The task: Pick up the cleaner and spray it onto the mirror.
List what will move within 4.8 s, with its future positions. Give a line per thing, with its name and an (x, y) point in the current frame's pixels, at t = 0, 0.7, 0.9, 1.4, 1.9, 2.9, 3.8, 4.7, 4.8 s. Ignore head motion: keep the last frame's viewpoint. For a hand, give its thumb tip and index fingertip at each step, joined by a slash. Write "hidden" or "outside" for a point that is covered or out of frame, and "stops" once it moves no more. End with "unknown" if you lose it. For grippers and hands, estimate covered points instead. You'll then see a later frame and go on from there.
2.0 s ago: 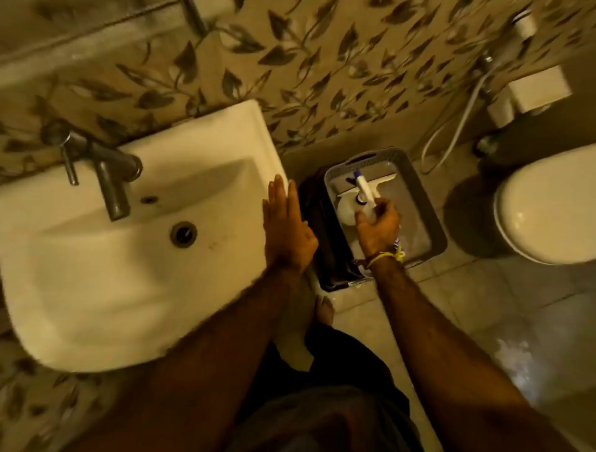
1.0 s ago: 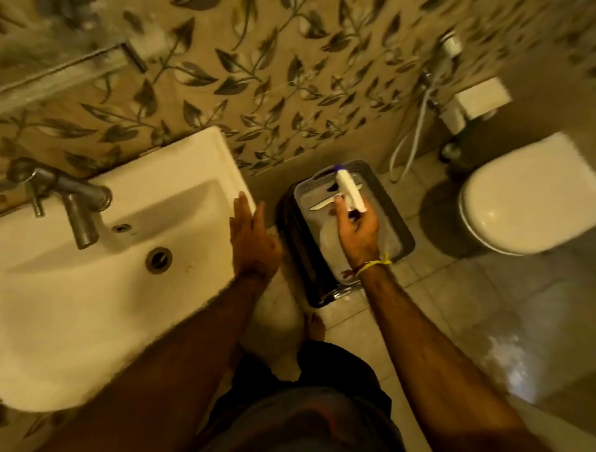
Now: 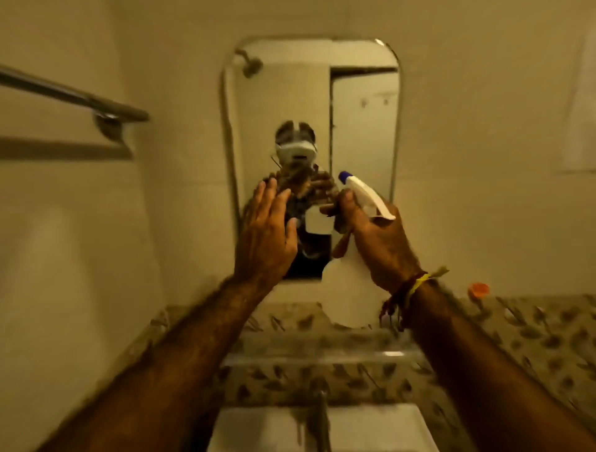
white spray bottle with blue nozzle: (359, 256) (328, 144) (362, 128) (434, 139) (341, 140) (383, 167) (320, 207) (370, 228) (377, 231)
left hand: (293, 217)/(285, 186) (255, 134)/(217, 104) (265, 137)/(219, 111) (275, 143)/(224, 99) (264, 164)/(226, 108) (266, 172)/(222, 136) (258, 202)/(220, 158) (267, 213)/(224, 169) (268, 213)/(224, 171)
right hand: (342, 193)/(338, 178) (288, 59)/(293, 82) (336, 39)/(335, 51) (423, 50)/(427, 60) (320, 57)/(321, 69) (362, 100)/(362, 107) (286, 147)/(295, 146) (343, 169)/(348, 170) (350, 173)/(358, 174)

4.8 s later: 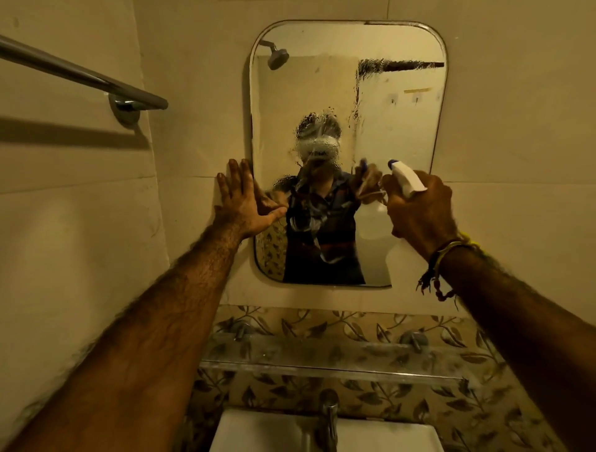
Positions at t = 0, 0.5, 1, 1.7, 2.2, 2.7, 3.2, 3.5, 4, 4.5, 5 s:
white spray bottle with blue nozzle: (410, 242) (377, 278) (326, 306) (422, 334) (390, 302) (381, 218) (443, 250) (420, 328) (405, 347) (442, 394) outside
left hand: (287, 214)/(243, 165) (286, 234)/(244, 187) (276, 238)/(245, 195) (289, 230)/(238, 201) (292, 197)/(247, 164) (288, 177)/(251, 141) (296, 209)/(256, 150) (296, 240)/(260, 196) (289, 248)/(259, 206) (375, 328)/(357, 287) outside
right hand: (383, 174)/(391, 176) (347, 217)/(351, 213) (284, 257)/(296, 264) (385, 278)/(391, 285) (351, 248)/(357, 251) (352, 145)/(356, 149) (425, 176)/(429, 178) (386, 260)/(390, 259) (381, 282)/(385, 286) (421, 323)/(421, 326) outside

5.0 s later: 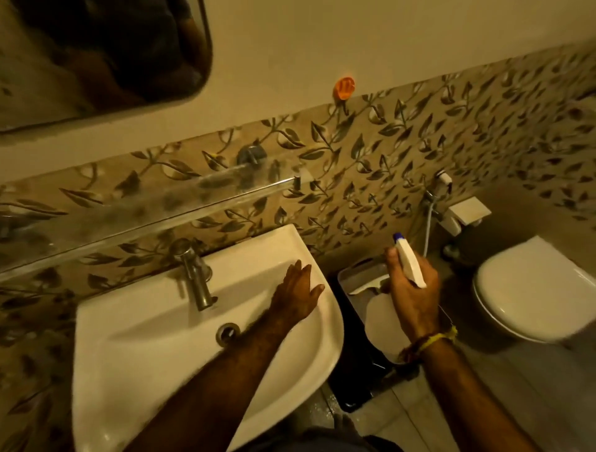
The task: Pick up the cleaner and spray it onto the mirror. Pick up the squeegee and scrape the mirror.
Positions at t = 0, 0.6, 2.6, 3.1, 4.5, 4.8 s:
white spray bottle with blue nozzle: (396, 300) (392, 305) (371, 293) (371, 293) hidden hidden
white squeegee with striped handle: (374, 286) (374, 286) (389, 281) (411, 256) hidden hidden
left hand: (321, 283)/(307, 263) (344, 297)/(309, 266) (338, 308)/(339, 291) (344, 301)/(340, 295) unknown
right hand: (389, 250)/(389, 250) (385, 285)/(388, 284) (387, 277)/(393, 289) (414, 256)/(412, 260) unknown

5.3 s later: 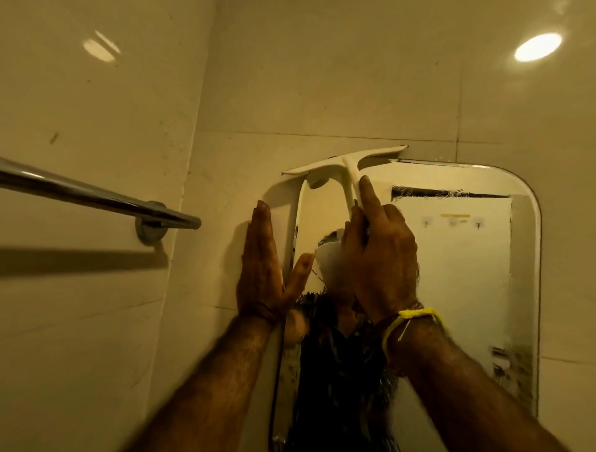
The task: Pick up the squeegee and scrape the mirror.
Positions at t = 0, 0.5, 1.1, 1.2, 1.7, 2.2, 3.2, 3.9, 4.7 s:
white squeegee with striped handle: (355, 185) (370, 202) (385, 193) (386, 217) (399, 214) (433, 230) (491, 274) (480, 236) (405, 251)
left hand: (310, 250)/(264, 207) (324, 262)/(273, 209) (326, 266)/(277, 212) (326, 266)/(279, 212) (326, 268)/(295, 218) (327, 270)/(298, 218) (327, 271)/(300, 222) (328, 272)/(304, 224) (317, 267)/(296, 223)
right hand: (353, 212)/(369, 175) (370, 224)/(384, 182) (385, 212)/(401, 169) (385, 247)/(402, 205) (390, 246)/(414, 204) (428, 261)/(453, 220) (480, 285)/(519, 261) (482, 236)/(516, 214) (400, 267)/(425, 230)

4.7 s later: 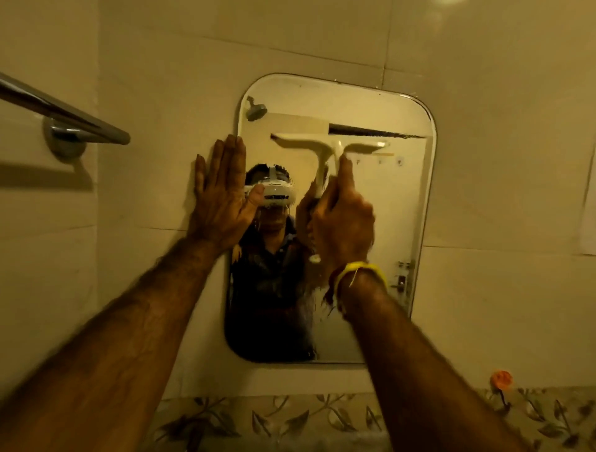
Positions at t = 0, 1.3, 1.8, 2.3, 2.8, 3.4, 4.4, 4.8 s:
white squeegee with striped handle: (337, 165) (328, 212) (345, 206) (366, 206) (387, 200) (390, 213) (328, 239) (309, 205)
left hand: (259, 186)/(236, 142) (268, 214)/(218, 158) (271, 225)/(227, 170) (270, 223)/(225, 171) (271, 223)/(224, 172) (273, 226)/(225, 172) (255, 226)/(228, 183) (240, 215)/(211, 182)
right hand: (332, 179)/(353, 147) (327, 238)/(340, 206) (340, 227)/(356, 195) (358, 222)/(381, 193) (389, 202)/(401, 187) (393, 217)/(408, 205) (326, 238)/(340, 220) (307, 219)/(321, 183)

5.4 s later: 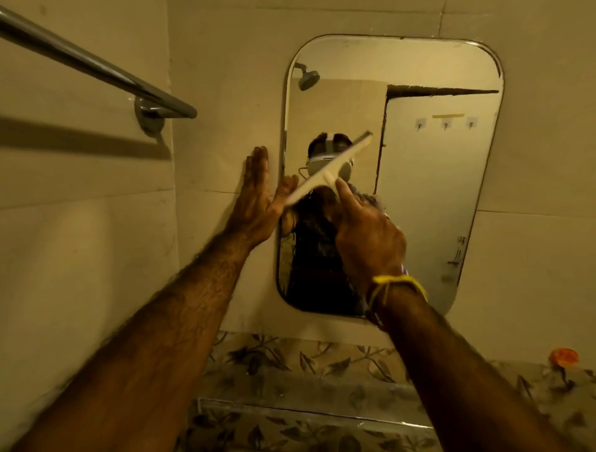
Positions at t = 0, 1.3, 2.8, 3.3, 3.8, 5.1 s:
white squeegee with striped handle: (337, 188) (381, 166) (435, 223) (422, 226) (370, 254) (354, 233)
left hand: (290, 178)/(262, 150) (318, 235)/(268, 178) (315, 217)/(267, 180) (310, 224)/(266, 178) (304, 217)/(266, 178) (312, 247)/(261, 185)
right hand: (340, 210)/(340, 174) (381, 190)/(390, 152) (426, 230)/(440, 220) (415, 234)/(442, 221) (362, 269)/(386, 247) (361, 262)/(356, 223)

